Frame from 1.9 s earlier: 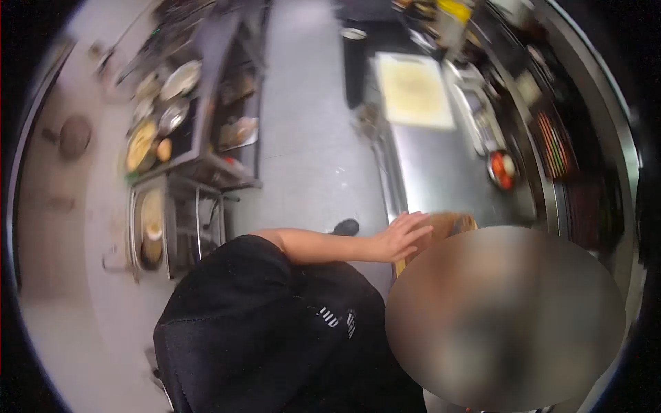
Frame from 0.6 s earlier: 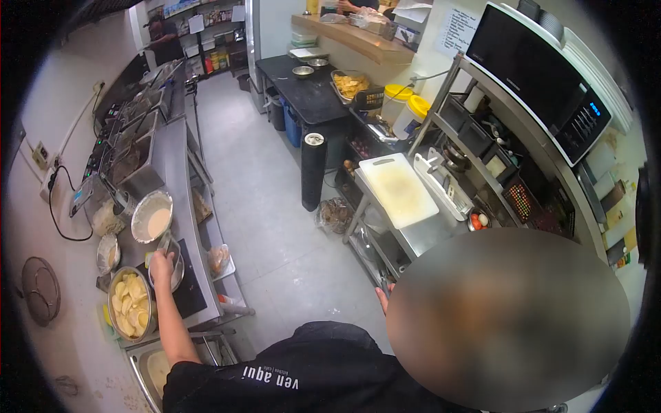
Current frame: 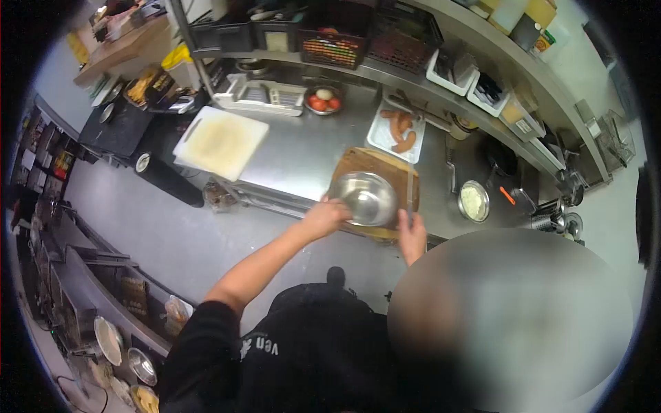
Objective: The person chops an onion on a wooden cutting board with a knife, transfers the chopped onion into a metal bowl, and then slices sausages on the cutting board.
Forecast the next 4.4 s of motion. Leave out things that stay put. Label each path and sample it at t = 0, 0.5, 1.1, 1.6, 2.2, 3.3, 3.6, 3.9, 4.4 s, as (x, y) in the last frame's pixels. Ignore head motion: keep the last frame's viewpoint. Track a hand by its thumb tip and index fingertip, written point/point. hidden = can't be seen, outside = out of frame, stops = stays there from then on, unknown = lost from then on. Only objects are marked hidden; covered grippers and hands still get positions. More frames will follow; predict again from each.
empty steel bowl: (366, 198) (439, 181) stops
long-handled mesh strainer: hidden hidden hidden (97, 54) (97, 54) (90, 59) (73, 73) (57, 83) (70, 172)
stack of steel bowls: hidden hidden hidden (112, 36) (112, 36) (96, 47) (87, 58) (68, 116) (88, 297)
left hand: (341, 223)/(350, 219) (391, 193)/(400, 174) (135, 190)/(125, 178) (98, 113)/(91, 103) (80, 91)/(78, 86) (87, 58)/(91, 57) (70, 71)/(75, 66) (63, 86)/(68, 79) (58, 150)/(61, 151)
right hand: (403, 212)/(408, 218) (413, 189)/(416, 193) (264, 135)/(273, 134) (171, 103)/(173, 102) (85, 79)/(89, 78) (93, 57)/(96, 51) (85, 71)/(88, 65) (64, 130)/(66, 128) (87, 284)/(88, 290)

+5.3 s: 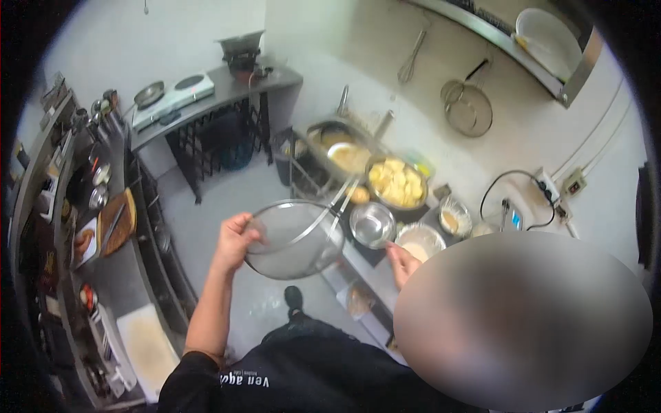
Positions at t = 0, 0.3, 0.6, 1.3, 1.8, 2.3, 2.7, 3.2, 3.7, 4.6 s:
kitchen knife: (114, 226) (114, 226) (114, 226) (114, 226) (114, 226) (114, 226) (114, 226) (110, 226) (121, 201) (116, 215)
long-handled mesh strainer: (293, 240) (288, 171) (367, 112) (391, 91) (400, 102) hidden hidden hidden hidden hidden
sausage: hidden hidden hidden hidden hidden (87, 231) (87, 231) (87, 231) (84, 231) (108, 219)
left hand: (259, 229)/(260, 228) (260, 162)/(258, 152) (213, 144)/(209, 136) (189, 155)/(185, 153) (192, 151)/(188, 148) (152, 198)/(145, 201) (127, 219)/(119, 225) (128, 230)/(114, 238) (87, 228)/(87, 232) (105, 219)/(109, 225)
right hand: (391, 253)/(389, 246) (338, 125)/(325, 125) (400, 89)/(397, 90) (395, 58)/(395, 63) (405, 72)/(408, 74) (291, 103)/(293, 99) (125, 205)/(120, 206) (115, 204)/(110, 208) (120, 184)/(124, 185) (115, 203)/(115, 203)

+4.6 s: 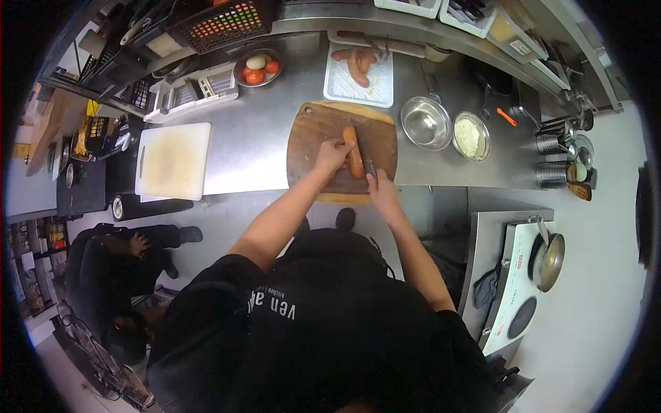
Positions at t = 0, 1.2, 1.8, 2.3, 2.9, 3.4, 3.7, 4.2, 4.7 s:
kitchen knife: (367, 160) (369, 158) (366, 159) (364, 152) (362, 148) (365, 159) (360, 149) (366, 169) (365, 175)
left hand: (354, 145)/(348, 146) (353, 143)/(344, 138) (355, 144)/(343, 129) (355, 146)/(345, 129) (355, 147)/(344, 130) (356, 149)/(342, 131) (357, 158)/(343, 137) (356, 162)/(347, 143) (360, 159)/(349, 140)
right hand: (370, 176)/(376, 173) (372, 176)/(379, 179) (368, 174)/(376, 176) (367, 164)/(376, 167) (364, 162)/(371, 163) (366, 176)/(374, 178) (363, 168)/(372, 170) (367, 191)/(375, 193) (366, 189)/(374, 190)

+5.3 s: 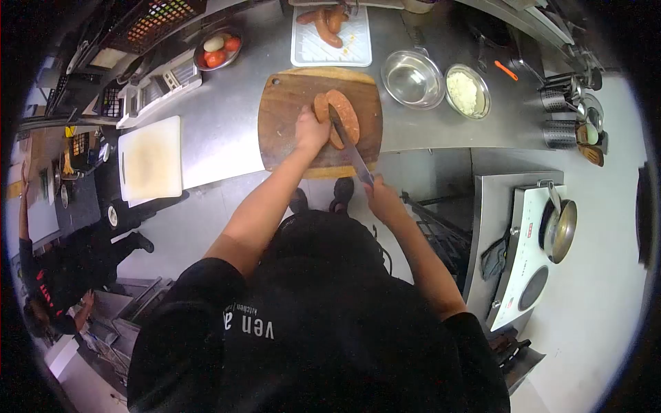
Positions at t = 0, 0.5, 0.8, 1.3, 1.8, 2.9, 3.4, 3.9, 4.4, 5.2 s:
kitchen knife: (353, 155) (343, 128) (338, 128) (349, 125) (389, 134) (381, 117) (379, 126) (381, 121) (366, 121) (360, 112)
sausage: (347, 116) (348, 117) (344, 117) (334, 103) (348, 114) (351, 118) (355, 120) (351, 129) stops
sausage half: (326, 120) (322, 123) (323, 123) (284, 108) (311, 116) stops
left hand: (327, 116)/(312, 102) (322, 122)/(311, 113) (323, 122)/(311, 112) (300, 116)/(285, 100) (355, 114)/(328, 97) (355, 128)/(349, 106) (356, 125)/(352, 105) (342, 122)/(333, 105) (347, 124)/(344, 99) (347, 123)/(342, 104)
right hand: (365, 184)/(375, 182) (349, 149)/(359, 151) (345, 150)/(355, 152) (355, 147)/(363, 154) (397, 153)/(400, 147) (388, 139)/(394, 136) (385, 145)/(390, 144) (389, 145)/(394, 147) (374, 142)/(381, 142) (372, 130)/(379, 131)

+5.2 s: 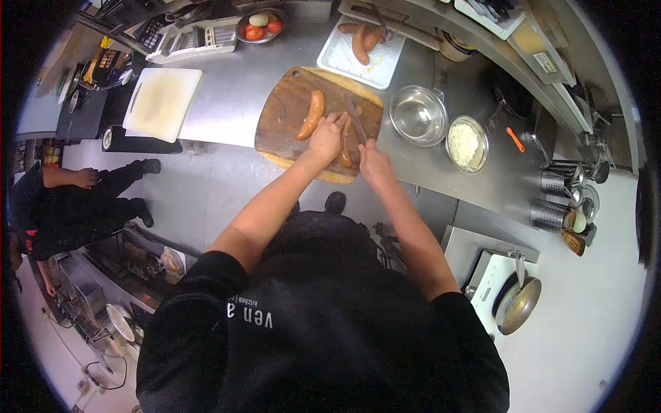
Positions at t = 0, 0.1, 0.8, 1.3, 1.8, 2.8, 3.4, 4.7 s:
kitchen knife: (357, 126) (357, 128) (348, 110) (357, 134) (357, 119) (356, 124) (347, 119) (350, 125)
right hand: (361, 146)/(368, 149) (361, 149)/(368, 152) (353, 130)/(360, 132) (362, 153)/(370, 156) (360, 136)/(368, 139) (360, 143)/(368, 145) (350, 139)/(357, 142) (350, 142)/(357, 146)

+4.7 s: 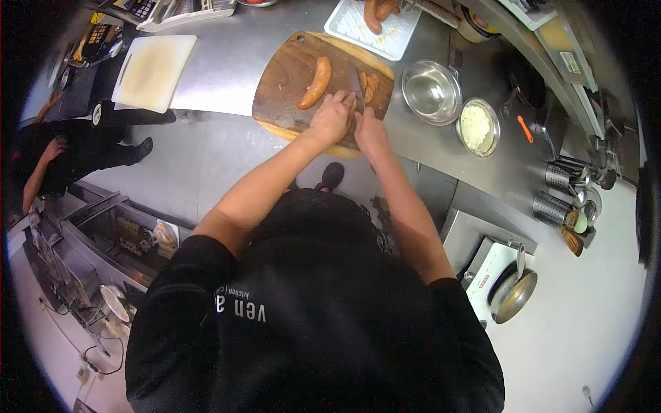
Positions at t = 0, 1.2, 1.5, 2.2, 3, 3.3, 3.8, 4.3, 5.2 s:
kitchen knife: (358, 96) (361, 113) (354, 100) (364, 114) (359, 113) (360, 97) (358, 113) (361, 105) (359, 98)
right hand: (357, 114)/(364, 119) (363, 134)/(371, 139) (354, 120)/(362, 125) (362, 133)/(370, 138) (357, 133)/(365, 139) (359, 112)/(367, 116) (358, 134)/(365, 140) (360, 123)/(368, 130) (359, 117)/(366, 124)

